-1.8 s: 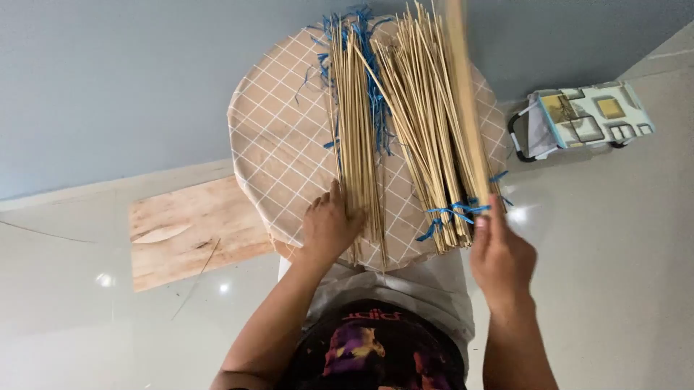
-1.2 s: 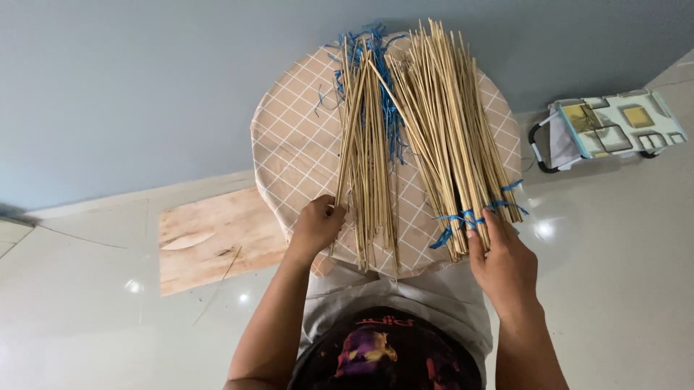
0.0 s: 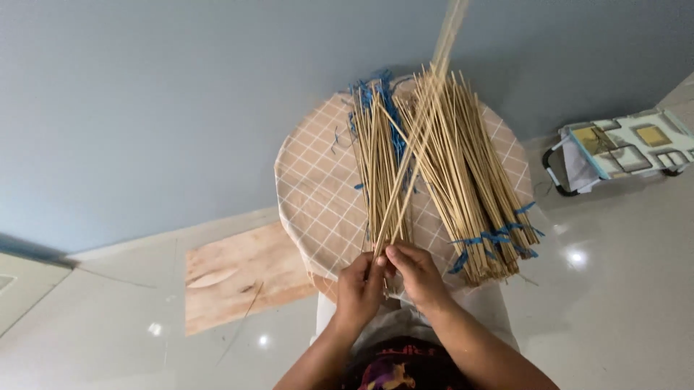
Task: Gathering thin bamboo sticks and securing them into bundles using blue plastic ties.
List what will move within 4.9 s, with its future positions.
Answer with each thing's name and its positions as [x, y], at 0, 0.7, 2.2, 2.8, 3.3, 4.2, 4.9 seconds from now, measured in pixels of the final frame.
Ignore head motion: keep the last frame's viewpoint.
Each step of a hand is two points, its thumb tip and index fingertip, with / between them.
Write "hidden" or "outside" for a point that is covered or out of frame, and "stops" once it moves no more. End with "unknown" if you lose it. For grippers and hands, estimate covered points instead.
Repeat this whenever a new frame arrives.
bunch of thin bamboo sticks: [415, 146] [444, 148] [462, 165] [457, 157] [472, 153] [472, 141] [478, 161]
left hand: [383, 262]/[389, 264] [395, 271]/[401, 281] [364, 247]/[359, 240] [345, 250]/[352, 250] [360, 259]/[367, 250] [359, 254]/[367, 246] [356, 258]/[371, 253]
right hand: [390, 252]/[375, 254] [401, 247]/[391, 247] [426, 230]/[414, 244] [410, 233]/[402, 233] [418, 219]/[398, 219] [422, 223]/[406, 223] [422, 217]/[412, 217]

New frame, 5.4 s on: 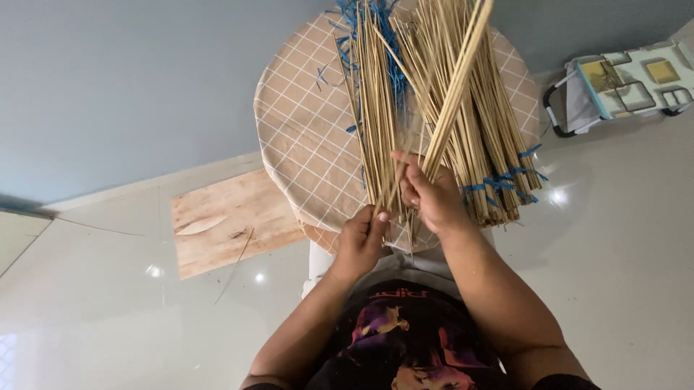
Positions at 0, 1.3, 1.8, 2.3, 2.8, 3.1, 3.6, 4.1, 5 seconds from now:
bunch of thin bamboo sticks: [453, 100] [506, 88] [481, 86] [544, 105] [445, 99] [460, 107] [460, 98] [428, 99] [444, 93]
left hand: [385, 215]/[393, 221] [374, 209]/[381, 207] [389, 215]/[399, 211] [365, 202]/[369, 191] [374, 197]/[362, 193] [353, 191]/[352, 188] [331, 203]/[340, 194] [386, 208]/[397, 204] [405, 222]/[398, 212]
right hand: [412, 166]/[397, 156] [419, 166]/[423, 156] [419, 166]/[401, 176] [478, 138]/[452, 156] [413, 171]/[413, 191] [422, 172]/[416, 188] [420, 172]/[410, 171] [391, 180]/[387, 188] [398, 185]/[391, 192]

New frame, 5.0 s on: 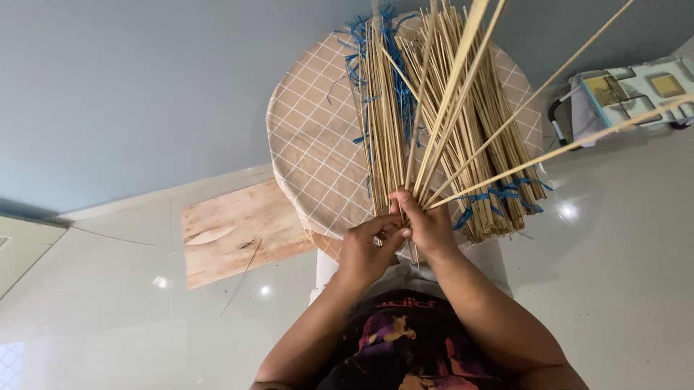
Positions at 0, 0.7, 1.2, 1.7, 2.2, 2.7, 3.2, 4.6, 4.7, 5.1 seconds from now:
bunch of thin bamboo sticks: [449, 108] [263, 96] [218, 98] [330, 118] [475, 114] [481, 106] [455, 95] [479, 114] [474, 107] [482, 114]
single thin bamboo stick: hidden hidden hidden hidden hidden hidden hidden [353, 184] [341, 174] hidden
left hand: [411, 231]/[404, 221] [335, 157]/[347, 188] [324, 155]/[329, 184] [401, 200]/[412, 206] [377, 213]/[369, 206] [374, 208]/[365, 214] [375, 208]/[376, 205] [337, 250]/[338, 261] [318, 250]/[315, 264] [310, 257]/[314, 254]
right hand: [403, 196]/[397, 202] [340, 233]/[345, 203] [404, 211]/[407, 189] [382, 236]/[382, 248] [425, 189]/[424, 214] [427, 185]/[425, 217] [417, 186]/[405, 195] [426, 182]/[413, 196] [425, 184]/[412, 196] [412, 205]/[390, 183]

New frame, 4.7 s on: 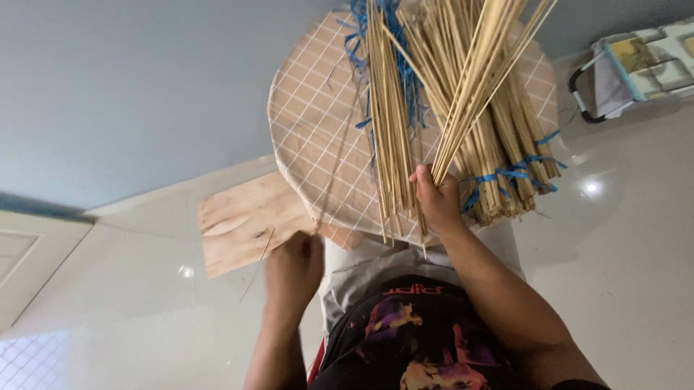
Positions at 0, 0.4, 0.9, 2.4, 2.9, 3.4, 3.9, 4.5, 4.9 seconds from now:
bunch of thin bamboo sticks: [473, 87] [477, 93] [554, 130] [190, 123] [213, 174] [202, 173] [271, 254] [281, 263] [284, 248]
blue plastic tie: hidden hidden hidden hidden hidden hidden [359, 123] [358, 124] [345, 83]
left hand: [316, 239]/[313, 253] [304, 246]/[307, 243] [375, 240]/[364, 259] [313, 133]/[336, 173] [318, 183]/[338, 216] [323, 196]/[336, 230] [393, 245]/[382, 236] [322, 203]/[323, 220] [321, 197]/[323, 212]
right hand: [425, 169]/[412, 183] [406, 192]/[387, 170] [471, 146]/[456, 170] [374, 221]/[391, 178] [376, 231]/[378, 207] [383, 239]/[371, 240] [384, 245]/[387, 256] [372, 125]/[377, 124] [362, 77]/[361, 76]

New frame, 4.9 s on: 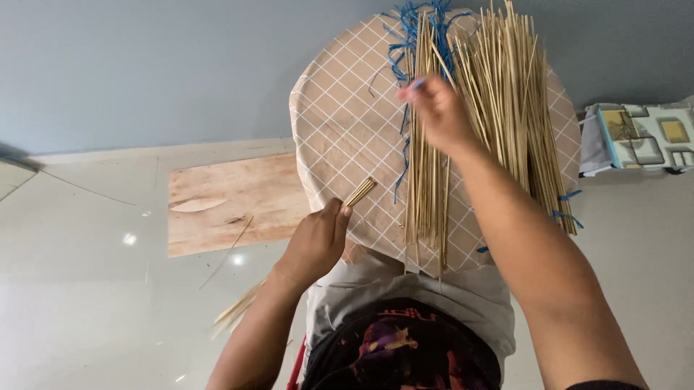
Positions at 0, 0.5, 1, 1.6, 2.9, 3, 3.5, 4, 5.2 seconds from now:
bunch of thin bamboo sticks: [298, 255] [340, 259] [352, 255] [339, 274] [332, 245] [324, 241] [456, 162] [448, 181] [413, 177]
blue plastic tie: [410, 100] [431, 168] [445, 250] [461, 272] [465, 245] [460, 251] [458, 254] [457, 258] [431, 260]
left hand: [349, 208]/[344, 223] [411, 233]/[406, 222] [431, 239]/[454, 200] [418, 255]/[434, 227] [424, 239]/[433, 223] [427, 242]/[429, 235] [441, 254]/[451, 249] [420, 253]/[414, 251] [414, 257]/[417, 253]
right hand: [413, 92]/[411, 90] [435, 181]/[422, 158] [430, 227]/[441, 206] [445, 235]/[437, 214] [433, 243]/[440, 237] [433, 250]/[435, 251] [430, 264]/[426, 267] [416, 262]/[413, 260] [412, 250]/[418, 238]

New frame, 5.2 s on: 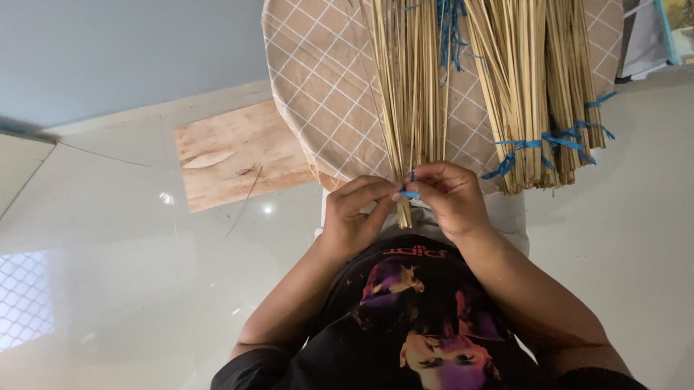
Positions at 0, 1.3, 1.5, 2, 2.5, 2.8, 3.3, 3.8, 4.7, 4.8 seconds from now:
bunch of thin bamboo sticks: [397, 103] [401, 107] [397, 107] [387, 112] [387, 111] [385, 102] [188, 26] [261, 38] [475, 55] [480, 51]
blue plastic tie: [409, 193] [407, 192] [407, 190] [396, 186] [398, 182] [397, 190] [348, 115] [417, 181] [530, 141] [535, 141]
left hand: [401, 194]/[403, 189] [406, 198]/[394, 191] [403, 197]/[405, 189] [379, 179]/[385, 178] [379, 176]/[381, 181] [361, 166]/[380, 167] [341, 110]/[340, 107] [414, 170]/[414, 160] [416, 175]/[380, 139] [414, 171]/[380, 138]
right hand: [407, 188]/[413, 174] [413, 191]/[407, 185] [421, 186]/[409, 187] [412, 187]/[409, 191] [425, 182]/[427, 179] [421, 188]/[421, 182] [427, 196]/[422, 189] [425, 206]/[420, 169] [518, 165]/[526, 151] [521, 160]/[530, 150]

